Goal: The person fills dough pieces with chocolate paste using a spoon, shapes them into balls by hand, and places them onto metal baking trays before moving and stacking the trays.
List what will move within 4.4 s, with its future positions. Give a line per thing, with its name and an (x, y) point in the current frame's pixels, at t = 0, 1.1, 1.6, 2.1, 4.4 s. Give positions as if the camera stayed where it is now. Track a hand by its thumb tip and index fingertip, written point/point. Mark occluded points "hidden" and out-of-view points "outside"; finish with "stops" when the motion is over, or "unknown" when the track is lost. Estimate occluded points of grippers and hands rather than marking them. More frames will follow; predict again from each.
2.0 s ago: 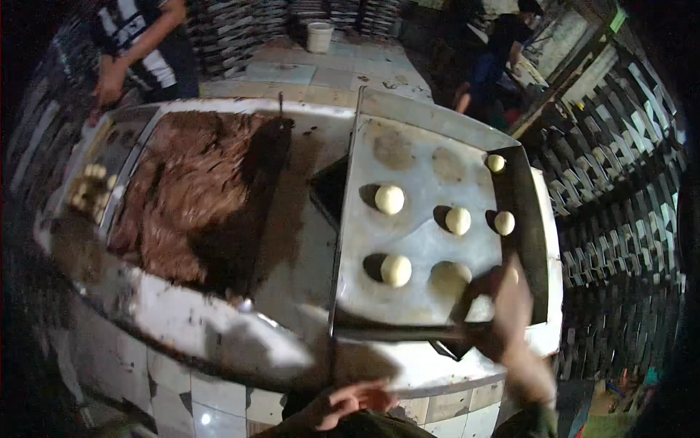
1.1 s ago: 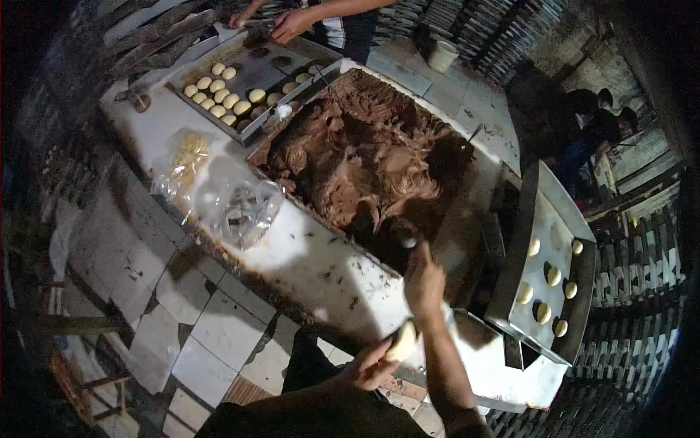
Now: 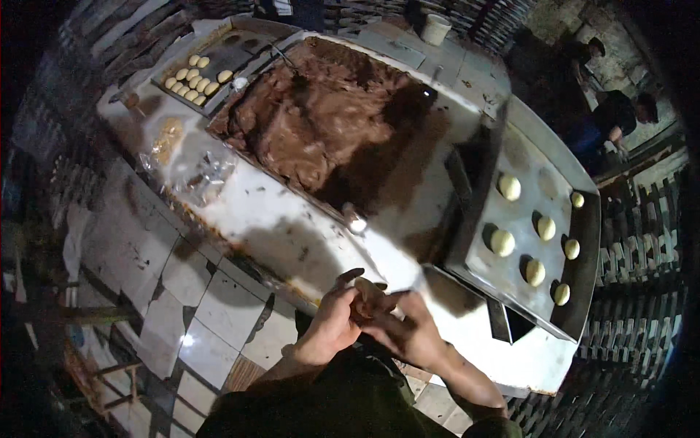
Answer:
dough ball: (369, 300) hidden (516, 399) (517, 148) (517, 148)
dough ball: (576, 199) (576, 199) (576, 199) (576, 199) (386, 302)
left hand: (363, 288)/(370, 270) (462, 385)/(467, 370) (462, 382)/(470, 369) (372, 363)/(400, 341) (369, 348)/(383, 319)
right hand: (376, 325)/(381, 312) (533, 349)/(536, 348) (523, 407)/(511, 392) (545, 160)/(550, 155) (406, 295)/(401, 301)

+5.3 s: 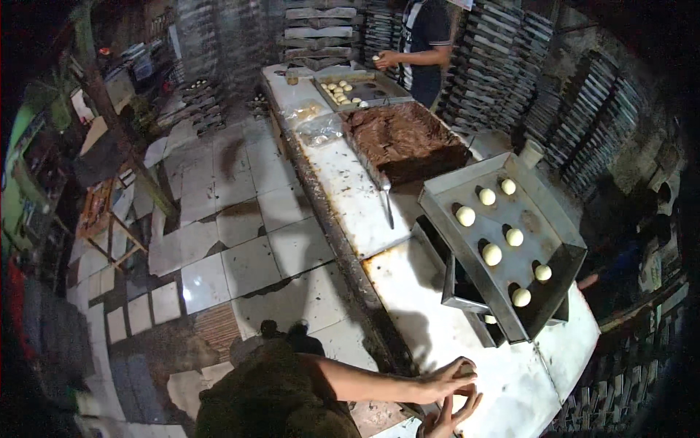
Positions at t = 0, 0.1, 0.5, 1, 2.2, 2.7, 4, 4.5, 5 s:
dough ball: (467, 380) (493, 380) hidden hidden (515, 413) (534, 234) (527, 216) stops
left hand: (476, 375)/(477, 370) (489, 388)/(496, 377) (429, 370)/(438, 349) (405, 398)/(411, 389) (390, 355)/(405, 350) (388, 288)/(399, 296) (463, 409)/(469, 434) (510, 434)/(532, 428) (590, 415)/(590, 406)
right hand: (450, 412)/(467, 391) (476, 413)/(493, 399) (482, 400)/(478, 398) (502, 381)/(497, 382) (505, 405)/(500, 386) (560, 215)/(562, 220) (489, 418)/(498, 411) outside outside

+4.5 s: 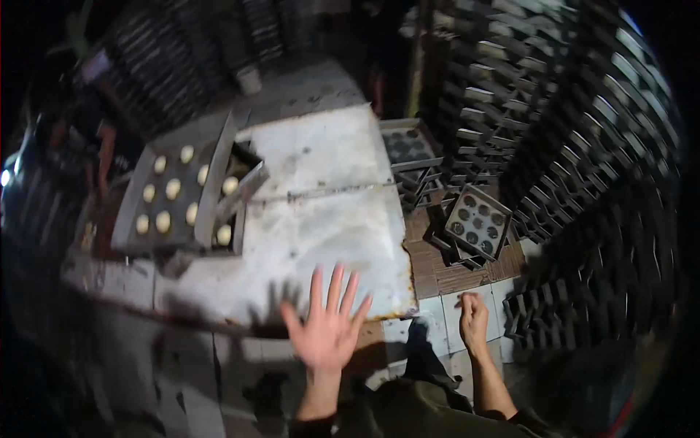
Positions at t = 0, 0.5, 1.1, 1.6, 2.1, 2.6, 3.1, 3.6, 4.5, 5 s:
stacked metal trays full of dough balls: hidden hidden hidden hidden (400, 20) (400, 20) (434, 47) (423, 37) (417, 21) (418, 9)
left hand: (286, 300)/(321, 266) (426, 160)/(425, 153) (344, 143)/(319, 144) (326, 155)/(315, 154) (316, 89)/(313, 93) (393, 48)/(396, 50) (424, 57)/(427, 57) (407, 52)/(411, 54) (413, 29)/(412, 32) (419, 16)/(418, 18)
right hand: (464, 296)/(464, 298) (542, 243)/(546, 247) (425, 134)/(427, 140) (367, 109)/(369, 114) (365, 100)/(365, 102) (397, 63)/(406, 65) (425, 86)/(430, 89) (406, 77)/(410, 78) (421, 46)/(423, 52) (412, 28)/(416, 37)

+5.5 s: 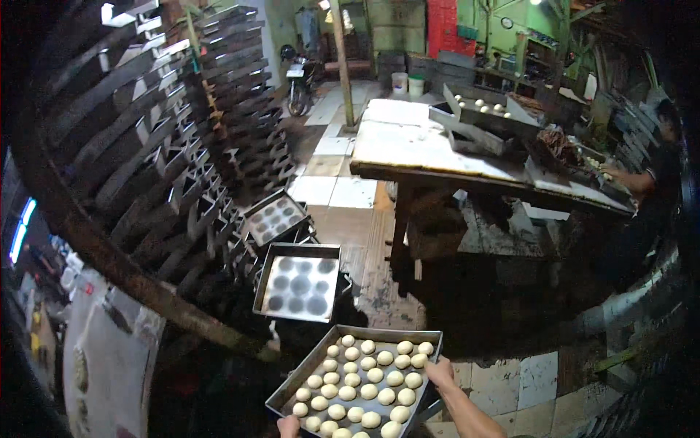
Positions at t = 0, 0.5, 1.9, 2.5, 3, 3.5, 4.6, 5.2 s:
stacked metal trays full of dough balls: (359, 389) (375, 169) (403, 166) (408, 194) (408, 170) stops
left hand: (290, 413)/(291, 417) (295, 189)/(297, 197) (354, 162)/(354, 168) (337, 170)/(339, 172) (330, 127)/(334, 127) (328, 138)/(327, 142) (439, 132)/(441, 137) (418, 78)/(417, 81)
right hand: (428, 360)/(431, 357) (450, 184)/(452, 188) (457, 176)/(462, 182) (458, 182)/(465, 182) (418, 124)/(423, 132) (396, 127)/(402, 129) (393, 132)/(394, 129) (392, 123)/(392, 120)

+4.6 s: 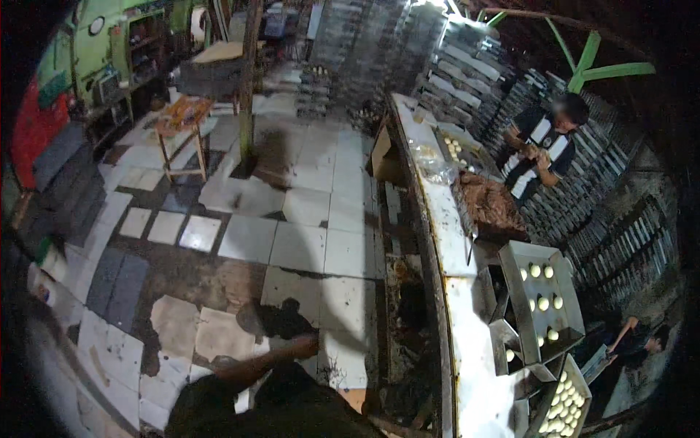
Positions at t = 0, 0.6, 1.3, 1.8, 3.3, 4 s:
left hand: (314, 356)/(318, 351) outside outside outside (386, 349)/(394, 345) (409, 341)/(407, 343)
right hand: outside outside outside outside (519, 415)/(520, 415) (547, 398)/(548, 397)

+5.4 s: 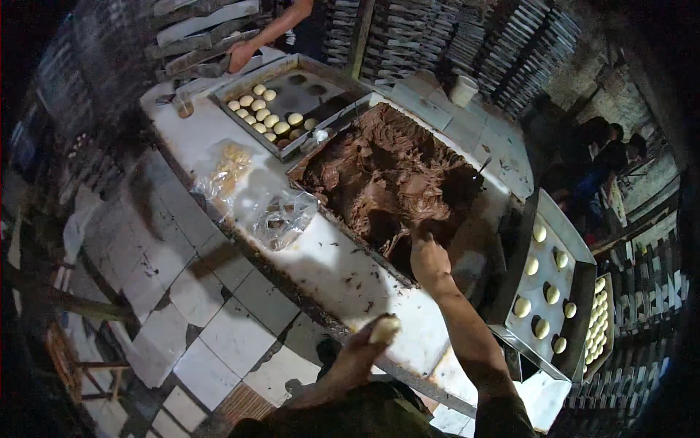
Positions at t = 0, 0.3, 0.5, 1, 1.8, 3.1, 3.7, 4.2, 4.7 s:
metal spoon: (413, 227) (405, 262) (400, 279) (426, 299) (422, 302) (422, 302) (422, 302) hidden hidden
dough ball: (384, 330) (345, 283) (378, 270) (411, 365) outside hidden (569, 271) (604, 302) hidden
left hand: (389, 335)/(389, 318) (325, 289)/(341, 272) (348, 264)/(371, 254) (399, 362)/(403, 336) outside (501, 409)/(501, 397) (508, 420)/(515, 411) (549, 416)/(552, 410) (544, 401)/(548, 392)
right hand: (417, 246)/(417, 240) (418, 286)/(413, 271) (411, 304)/(406, 289) (434, 327)/(430, 315) outside (513, 389)/(518, 383) (566, 265)/(567, 263) (593, 372)/(595, 373) (515, 375)/(511, 376)

